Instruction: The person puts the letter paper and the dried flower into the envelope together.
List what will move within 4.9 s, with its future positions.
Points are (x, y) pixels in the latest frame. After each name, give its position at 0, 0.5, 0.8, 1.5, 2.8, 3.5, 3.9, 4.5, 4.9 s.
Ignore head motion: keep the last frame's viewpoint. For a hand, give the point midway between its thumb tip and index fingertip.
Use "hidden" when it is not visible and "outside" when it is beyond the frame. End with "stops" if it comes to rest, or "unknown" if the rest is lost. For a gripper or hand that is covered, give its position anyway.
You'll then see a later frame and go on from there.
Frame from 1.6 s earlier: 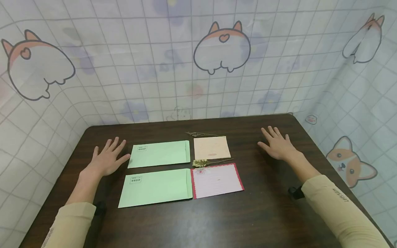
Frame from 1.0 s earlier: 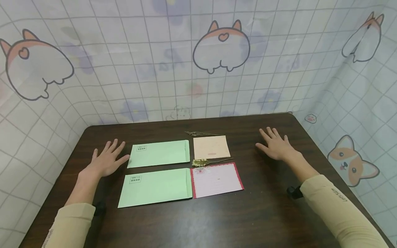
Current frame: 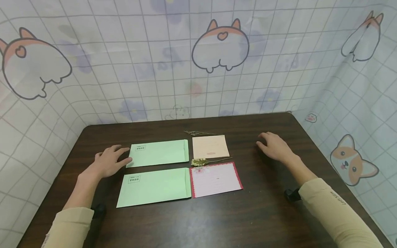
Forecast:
left hand: (133, 153) (140, 154) (146, 155) (163, 162) (176, 176) (175, 183) (174, 182) (173, 182) (169, 182)
right hand: (255, 140) (249, 142) (246, 142) (235, 149) (202, 167) (188, 174) (185, 176) stops

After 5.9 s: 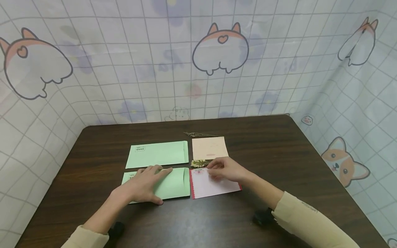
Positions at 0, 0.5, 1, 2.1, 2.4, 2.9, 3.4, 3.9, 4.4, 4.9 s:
pink letter paper with red border: (215, 180) (215, 180) (215, 180) (215, 181) (216, 179) (217, 176) (213, 176) (211, 180) (209, 181) (206, 181)
right hand: (207, 169) (219, 166) (227, 163) (229, 164) (230, 161) (232, 159) (230, 160) (227, 165) (227, 167) (223, 166)

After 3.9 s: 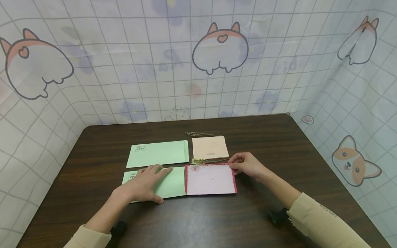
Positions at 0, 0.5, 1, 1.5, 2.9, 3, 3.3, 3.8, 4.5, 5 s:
pink letter paper with red border: (211, 179) (210, 181) (206, 180) (198, 180) (186, 181) stops
right hand: (227, 164) (227, 166) (223, 165) (216, 164) (201, 167) (200, 167) (198, 168) (195, 168) (192, 168) (190, 169)

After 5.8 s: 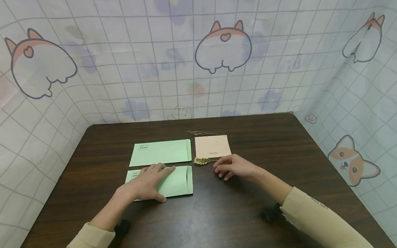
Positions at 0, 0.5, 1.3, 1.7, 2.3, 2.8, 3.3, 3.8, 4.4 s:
yellow dried flower: (208, 161) (208, 161) (212, 162) (210, 163) (210, 162) (209, 156) (206, 166) (201, 177) (193, 176)
right hand: (214, 166) (229, 158) (231, 158) (230, 160) (230, 160) (230, 159) (230, 164) (226, 170) (218, 170)

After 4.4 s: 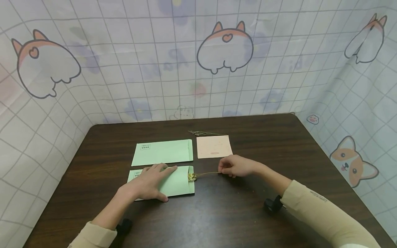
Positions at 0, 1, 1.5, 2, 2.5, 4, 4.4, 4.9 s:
left hand: (173, 180) (174, 180) (174, 179) (176, 178) (178, 178) (180, 170) (178, 155) (175, 151)
right hand: (220, 170) (209, 168) (204, 168) (202, 168) (199, 170) (199, 166) (199, 153) (195, 146)

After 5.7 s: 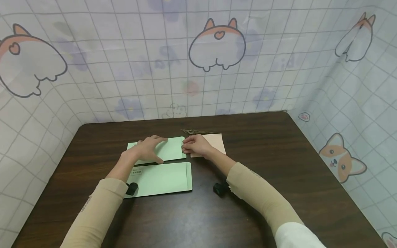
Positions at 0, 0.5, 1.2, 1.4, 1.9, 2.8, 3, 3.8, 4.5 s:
right hand: (183, 144) (182, 145) (182, 144) (184, 143) (198, 138) (214, 136) (217, 136) stops

